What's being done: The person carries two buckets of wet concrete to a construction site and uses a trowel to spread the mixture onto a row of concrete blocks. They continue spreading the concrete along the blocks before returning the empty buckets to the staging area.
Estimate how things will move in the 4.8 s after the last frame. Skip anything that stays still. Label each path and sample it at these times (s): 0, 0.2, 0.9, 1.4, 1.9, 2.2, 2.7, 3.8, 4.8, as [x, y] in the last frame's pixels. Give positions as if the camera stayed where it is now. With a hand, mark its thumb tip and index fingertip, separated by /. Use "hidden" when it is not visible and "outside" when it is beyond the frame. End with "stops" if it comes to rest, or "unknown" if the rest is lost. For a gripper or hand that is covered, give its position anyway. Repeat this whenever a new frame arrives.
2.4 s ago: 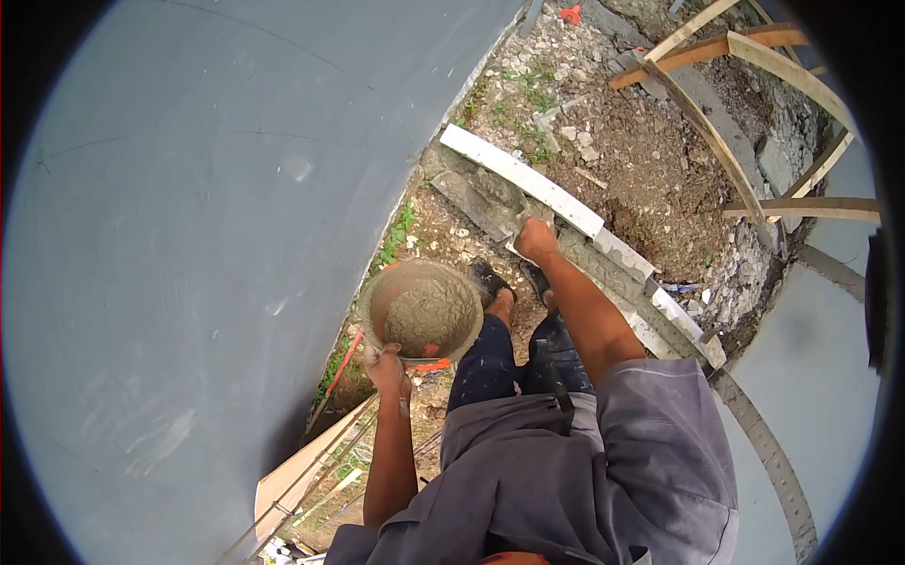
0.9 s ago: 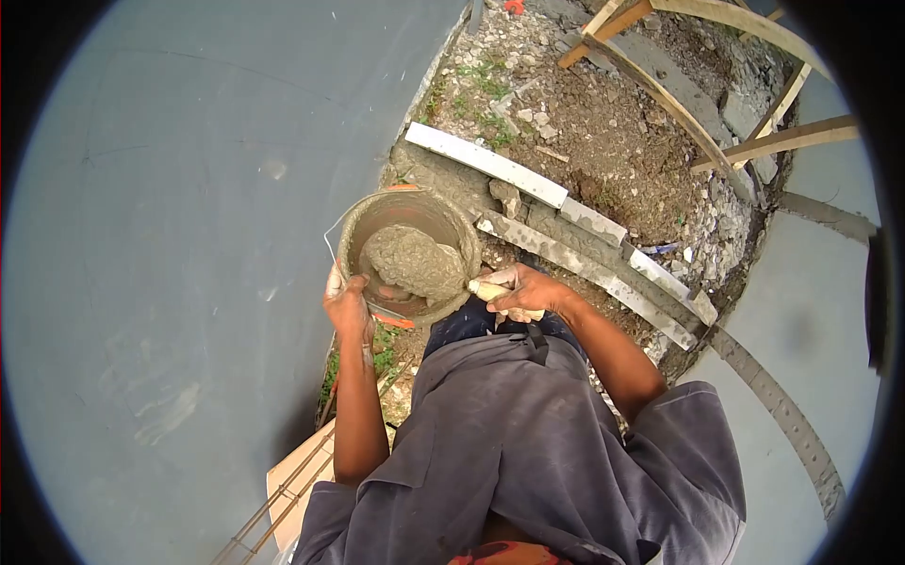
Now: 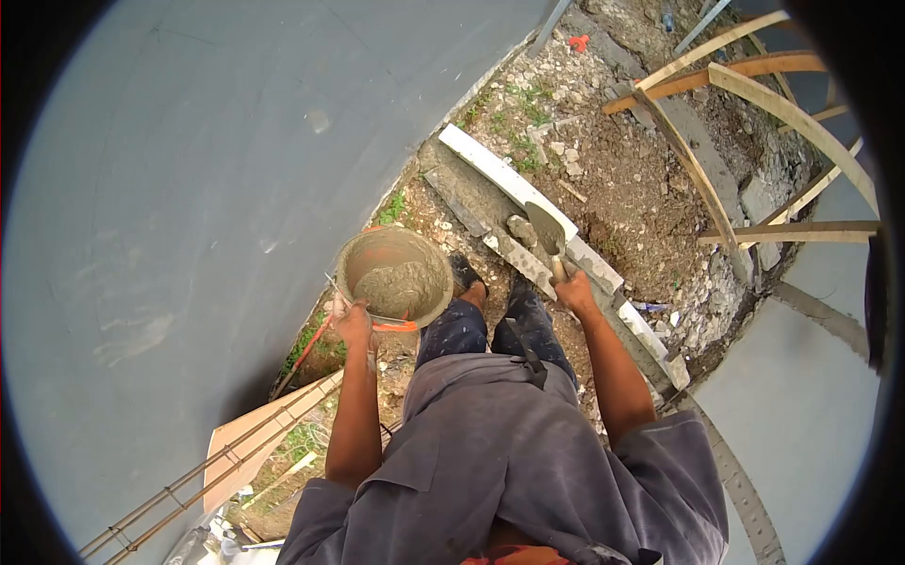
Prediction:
orange plastic bucket: [394, 280] [415, 269] [399, 274] [424, 244] [456, 242] [459, 245] [464, 241] [463, 247] [540, 281]
trowel with wooden handle: [550, 240] [556, 238] [471, 188] [468, 178] [516, 211] [510, 206] [506, 202] [511, 234] [567, 243]
tan rock: [522, 230] [522, 230] [522, 230] [522, 230] [522, 230] [511, 226] [510, 225] [563, 176] [563, 176]
left hand: [363, 300]/[349, 280] [387, 294]/[373, 278] [386, 296]/[374, 287] [413, 266]/[402, 258] [444, 260]/[435, 251] [446, 264]/[438, 255] [451, 258]/[442, 249] [440, 262]/[431, 246] [515, 265]/[513, 235]
right hand: [551, 279]/[558, 267] [557, 283]/[564, 271] [458, 192]/[460, 196] [477, 201]/[478, 199] [529, 240]/[533, 231] [520, 239]/[527, 225] [519, 238]/[521, 221] [542, 265]/[538, 249] [602, 292]/[595, 281]

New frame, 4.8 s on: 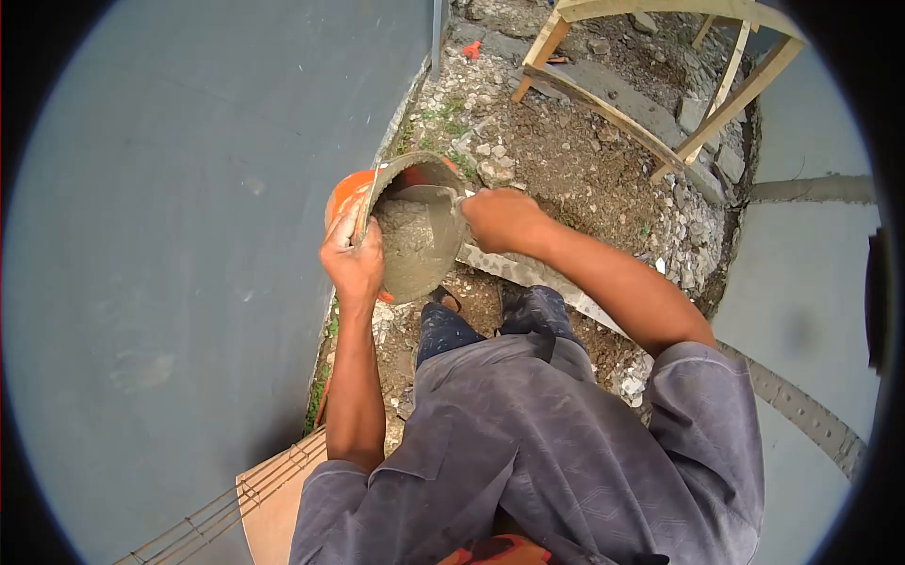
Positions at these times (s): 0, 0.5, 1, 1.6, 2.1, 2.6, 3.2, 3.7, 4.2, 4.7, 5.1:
orange plastic bucket: [400, 226] [404, 269] [382, 315] [377, 258] [393, 262] [405, 240] [383, 296] [387, 312] [395, 276] [377, 255] [405, 252]
trowel with wooden handle: [436, 196] [456, 281] [480, 217] [438, 283] [480, 238] [458, 236] [461, 271] [443, 237] [416, 274] [432, 298] [438, 273]
left hand: [372, 219]/[362, 198] [366, 282]/[356, 273] [343, 344]/[329, 339] [334, 273]/[317, 260] [357, 271]/[337, 260] [401, 251]/[385, 230] [345, 324]/[335, 318] [334, 358]/[325, 352] [338, 300]/[325, 290] [344, 278]/[325, 268] [380, 265]/[365, 252]
right hand: [487, 226]/[480, 220] [496, 308]/[481, 292] [502, 254]/[511, 239] [493, 296]/[464, 287] [530, 304]/[529, 295] [521, 268]/[510, 259] [519, 298]/[498, 281] [504, 266]/[493, 244] [485, 285]/[480, 280] [475, 307]/[470, 301] [487, 281]/[475, 268]

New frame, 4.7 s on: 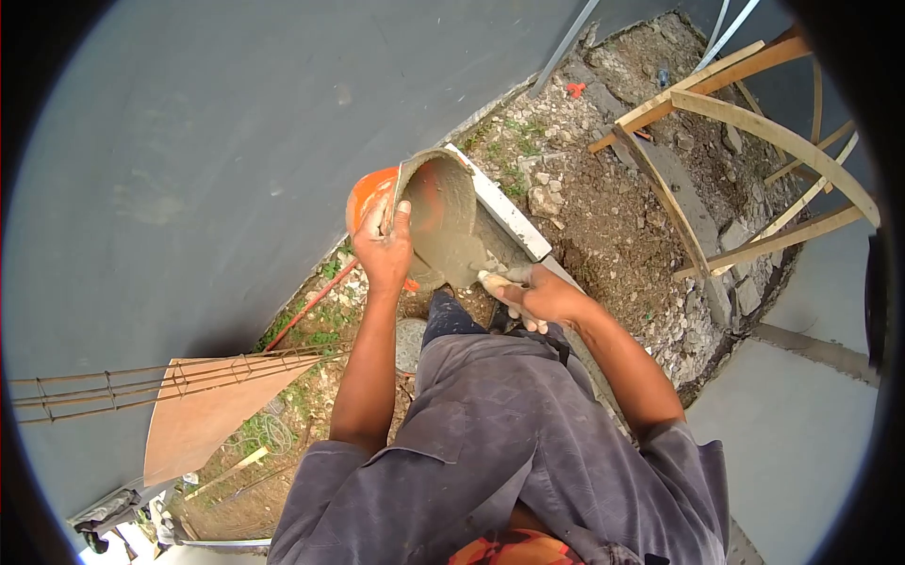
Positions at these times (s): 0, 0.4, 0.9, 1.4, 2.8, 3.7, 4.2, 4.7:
orange plastic bucket: [416, 216] [446, 225] [365, 334] [389, 408] [345, 312] stops
orange plastic bucket: [409, 345] [409, 345] [409, 345] [409, 345] [419, 339] [517, 306] [483, 255] [459, 241]
trowel with wooden handle: [470, 266] [482, 249] [519, 245] [532, 298] [443, 320] [559, 273] [501, 238] [431, 202]
left hand: [402, 207]/[388, 191] [451, 208]/[443, 191] [333, 349]/[334, 347] [344, 405]/[353, 409] [410, 344]/[419, 349] [500, 292]/[513, 294] [494, 247]/[502, 243] [431, 257]/[426, 252]
right hand: [506, 291]/[500, 286] [523, 276]/[515, 261] [538, 286]/[546, 265] [541, 327]/[544, 323] [435, 369]/[436, 367] [528, 342]/[527, 331] [495, 289]/[500, 288] [452, 252]/[457, 246]

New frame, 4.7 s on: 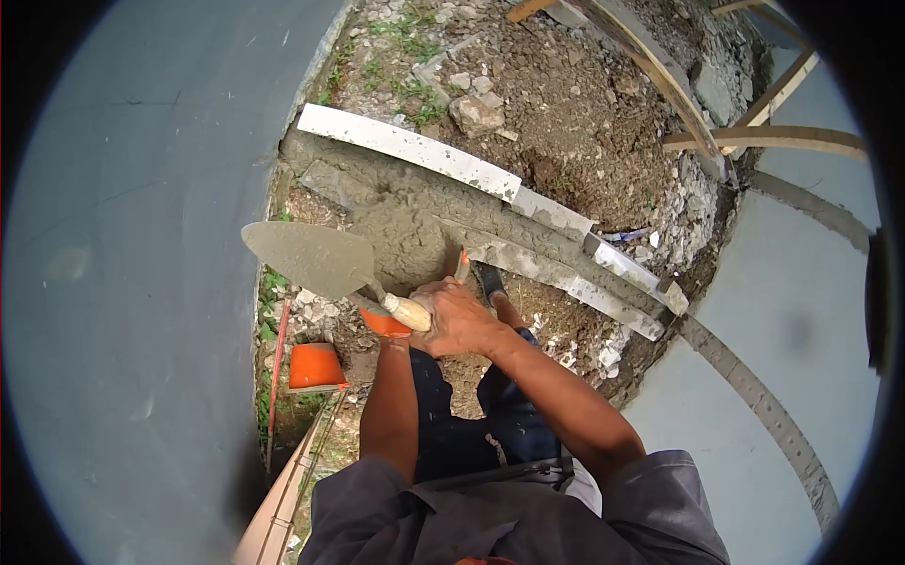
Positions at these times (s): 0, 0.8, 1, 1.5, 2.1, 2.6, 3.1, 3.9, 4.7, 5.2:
orange plastic bucket: [403, 268] [580, 285] [581, 284] [499, 249] [497, 305] [521, 302] [466, 308] [425, 296] [408, 286] [411, 285]
trowel with wooden handle: [332, 266] [647, 220] [647, 214] [583, 181] [556, 233] [481, 294] [616, 303] [395, 187] [338, 190] [368, 192]
left hand: [374, 293]/[361, 281] [538, 291]/[548, 292] [537, 293]/[541, 298] [473, 276]/[452, 273] [457, 341]/[457, 329] [482, 330]/[491, 326] [476, 333]/[473, 344] [461, 333]/[459, 338] [445, 321]/[441, 327] [450, 327]/[444, 336]
right hand: [418, 339]/[416, 313] [623, 274]/[624, 275] [621, 264]/[621, 266] [556, 223]/[551, 223] [544, 329]/[539, 320] [505, 366]/[501, 350] [603, 317]/[601, 320] [390, 222]/[399, 224] [381, 223]/[380, 199] [409, 201]/[398, 182]

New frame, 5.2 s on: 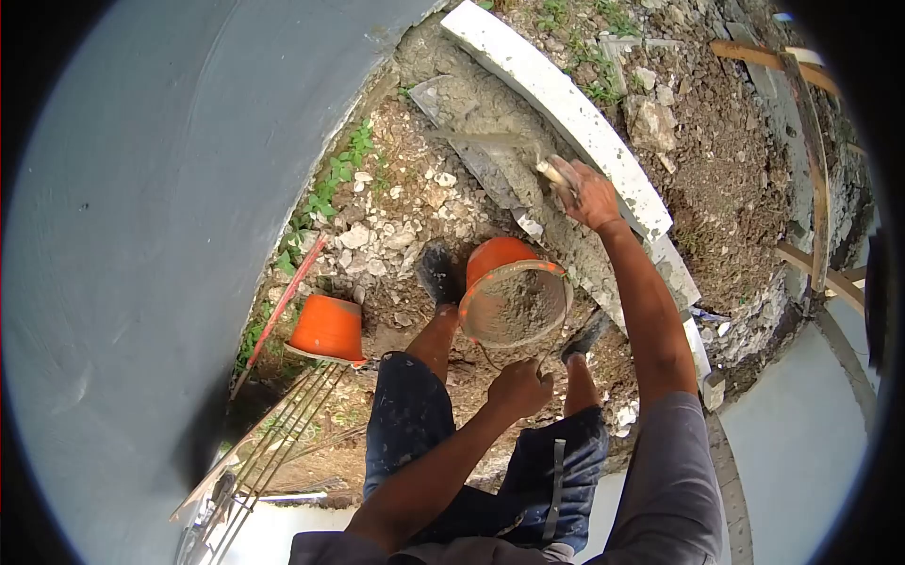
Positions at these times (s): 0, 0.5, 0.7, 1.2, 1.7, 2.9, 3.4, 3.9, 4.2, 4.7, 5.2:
orange plastic bucket: [512, 292] [529, 307] [526, 306] [553, 314] [583, 328] [577, 326] [567, 327] [538, 332] [507, 356] [518, 342] [514, 351]
trowel with wooden handle: [509, 150] [486, 74] [504, 89] [631, 244] [633, 246] [680, 342] [624, 243] [646, 359] [588, 260] [551, 249] [628, 333]
left hand: [549, 373]/[532, 375] [563, 379]/[542, 379] [566, 380]/[545, 378] [573, 383]/[551, 376] [585, 385]/[560, 373] [584, 383]/[556, 364] [580, 390]/[563, 368] [540, 401]/[518, 390] [518, 417]/[499, 408] [535, 417]/[514, 412] [519, 429]/[499, 423]
right hand: [558, 188]/[556, 157] [500, 130]/[503, 129] [503, 139]/[504, 136] [641, 275]/[633, 282] [640, 292]/[637, 286] [657, 366]/[655, 365] [619, 291]/[615, 287] [615, 374]/[617, 376] [560, 318]/[572, 310] [549, 311]/[559, 298] [593, 339]/[592, 344]

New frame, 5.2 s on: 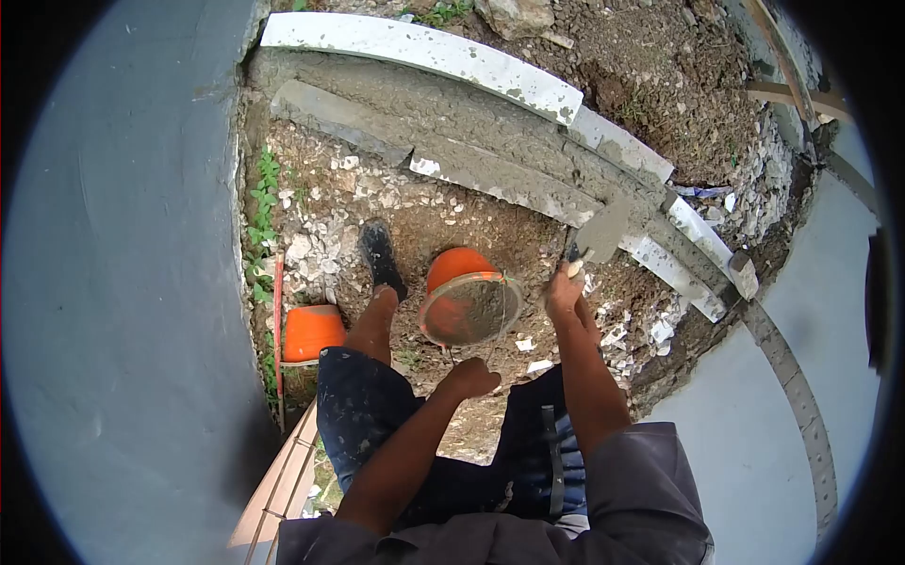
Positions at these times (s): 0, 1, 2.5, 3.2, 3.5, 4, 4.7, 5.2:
orange plastic bucket: [468, 298] [462, 276] [517, 298] [473, 312] [462, 305] [457, 290] [453, 270] [446, 265]
trowel with wooden handle: [598, 237] [409, 163] [658, 274] [520, 199] [516, 204] [379, 147] [394, 94] [293, 70]
left hand: [497, 380]/[479, 379] [467, 359]/[485, 347] [531, 364]/[512, 353] [510, 376]/[487, 370] [517, 381]/[511, 363] [524, 363]/[520, 347] [511, 358]/[493, 358] [508, 352]/[496, 351]
right hand: [559, 258]/[561, 263] [367, 197]/[370, 208] [643, 301]/[646, 299] [492, 247]/[503, 241] [457, 230]/[467, 232] [368, 193]/[377, 196] [423, 154]/[434, 135] [332, 94]/[342, 85]

